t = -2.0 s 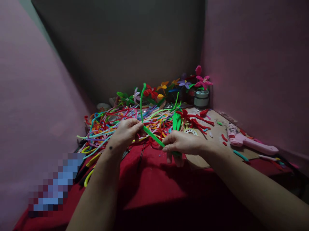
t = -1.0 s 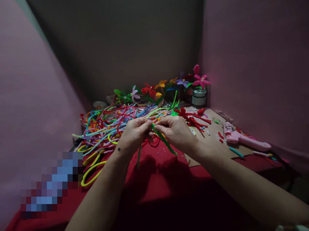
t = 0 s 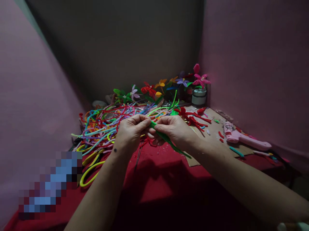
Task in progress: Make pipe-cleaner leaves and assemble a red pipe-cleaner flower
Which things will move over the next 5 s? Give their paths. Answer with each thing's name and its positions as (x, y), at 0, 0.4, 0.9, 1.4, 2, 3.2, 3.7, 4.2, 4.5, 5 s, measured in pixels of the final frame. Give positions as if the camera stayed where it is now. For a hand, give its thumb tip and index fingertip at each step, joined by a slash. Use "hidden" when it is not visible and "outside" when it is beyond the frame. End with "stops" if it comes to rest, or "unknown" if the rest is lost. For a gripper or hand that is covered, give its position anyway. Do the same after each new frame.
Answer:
green pipe-cleaner leaf: (164, 136) (161, 136) (150, 131) (153, 130) (153, 133) (152, 135) (153, 129) (153, 127) (151, 127) (158, 132)
left hand: (152, 121)/(151, 123) (151, 121)/(149, 127) (137, 116)/(137, 121) (145, 116)/(143, 124) (152, 123)/(147, 129) (142, 117)/(142, 123) (153, 124)/(149, 128) (159, 125)/(152, 131) (155, 123)/(150, 129) (155, 130)/(158, 126)
right hand: (152, 127)/(154, 133) (153, 134)/(155, 141) (151, 136)/(151, 141) (153, 136)/(154, 141) (155, 139)/(153, 144) (155, 141)/(153, 145) (156, 138)/(155, 143) (156, 137)/(155, 141) (156, 138)/(155, 142) (161, 138)/(161, 142)

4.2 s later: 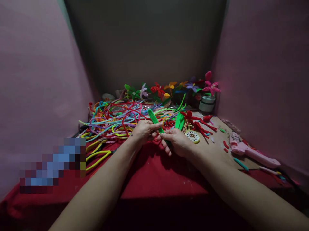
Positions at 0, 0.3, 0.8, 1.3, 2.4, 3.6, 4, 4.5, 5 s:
green pipe-cleaner leaf: (158, 126) (156, 125) (162, 131) (167, 136) (163, 126) (165, 122) (149, 132) (157, 127) (153, 126)
left hand: (164, 124)/(157, 129) (161, 121)/(154, 127) (160, 129)/(164, 124) (166, 137)/(169, 140) (160, 129)/(162, 130) (163, 124)/(163, 126) (164, 128)/(164, 132) (164, 128)/(166, 133) (162, 129)/(163, 132)
right hand: (160, 136)/(158, 139) (160, 136)/(158, 140) (165, 138)/(164, 141) (170, 142)/(169, 146) (169, 126)/(167, 126) (165, 125)/(167, 127) (167, 127)/(166, 129) (170, 134)/(170, 131) (164, 132)/(165, 138)

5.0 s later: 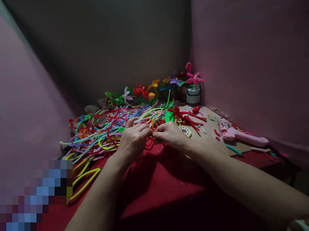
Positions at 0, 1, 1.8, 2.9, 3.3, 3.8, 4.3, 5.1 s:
green pipe-cleaner leaf: (139, 132) (140, 119) (145, 130) (144, 136) (148, 125) (161, 116) (158, 118) (158, 116)
left hand: (149, 132)/(151, 136) (152, 128)/(150, 132) (136, 119)/(134, 122) (139, 122)/(134, 130) (140, 121)/(141, 125) (156, 135)/(156, 140) (155, 137)/(154, 141) (157, 134)/(159, 138)
right hand: (152, 135)/(155, 141) (151, 133)/(150, 138) (151, 138)/(154, 144) (148, 144)/(150, 148) (151, 137)/(152, 138) (157, 126)/(161, 131) (156, 129)/(161, 131) (154, 130)/(158, 135)

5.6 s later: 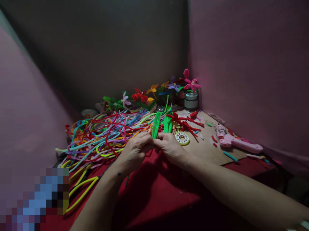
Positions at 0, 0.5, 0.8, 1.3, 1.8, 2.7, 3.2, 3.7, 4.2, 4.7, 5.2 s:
green pipe-cleaner leaf: (156, 126) (155, 127) (150, 135) (147, 141) (149, 143) (151, 151) (152, 152) (146, 149) (145, 143) stops
left hand: (154, 144)/(152, 151) (153, 146)/(152, 151) (148, 135)/(149, 136) (147, 133)/(144, 138) unknown
right hand: (152, 142)/(155, 146) (153, 142)/(155, 146) (152, 148)/(152, 150) (145, 151)/(151, 157) (147, 144)/(150, 150) (145, 151)/(149, 154) (147, 151)/(150, 154) (145, 156)/(150, 160) (146, 155)/(149, 160) (147, 155)/(149, 158) (148, 156)/(151, 158)

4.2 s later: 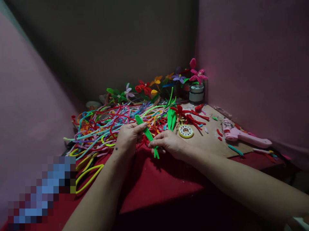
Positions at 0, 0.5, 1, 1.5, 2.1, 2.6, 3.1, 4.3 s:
green pipe-cleaner leaf: (148, 134) (149, 135) (150, 135) (153, 116) (165, 114) (166, 113) (153, 119) (156, 115)
left hand: (149, 124)/(139, 132) (146, 122)/(138, 129) (146, 122)/(140, 130) (151, 123)/(150, 131) (161, 133)/(158, 139) (161, 132)/(158, 137) (159, 130)/(157, 132) (159, 120)/(154, 124)
right hand: (150, 145)/(152, 150) (151, 146)/(152, 149) (152, 146)/(155, 148) (154, 131)/(153, 135) (158, 127)/(161, 131) (159, 127)/(161, 129) (155, 138)/(158, 142) (179, 103)/(173, 107)

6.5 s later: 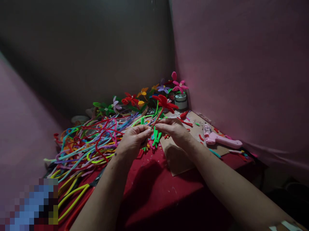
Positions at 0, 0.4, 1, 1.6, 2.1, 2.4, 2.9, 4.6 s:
green pipe-cleaner leaf: (142, 123) (142, 123) (142, 123) (143, 132) (144, 125) (139, 117) (149, 115) (152, 116)
red pipe-cleaner flower: (165, 103) (167, 102) (168, 100) (172, 100) (169, 104) (167, 104) (164, 106) (160, 109)
round white and yellow tape spool: hidden (165, 133) (167, 129) (170, 128) (169, 131) (167, 132) (164, 134) hidden
left hand: (154, 131)/(151, 134) (154, 131)/(154, 134) (158, 132)/(158, 132) (146, 134)/(142, 140) (143, 136)/(141, 141) (142, 130)/(142, 133) (153, 132)/(150, 128) unknown
right hand: (157, 126)/(155, 128) (157, 126)/(155, 124) (159, 123)/(159, 124) (163, 119)/(163, 120) (160, 123)/(161, 124) (159, 124)/(159, 126) (157, 128)/(154, 129) (155, 130)/(152, 133)

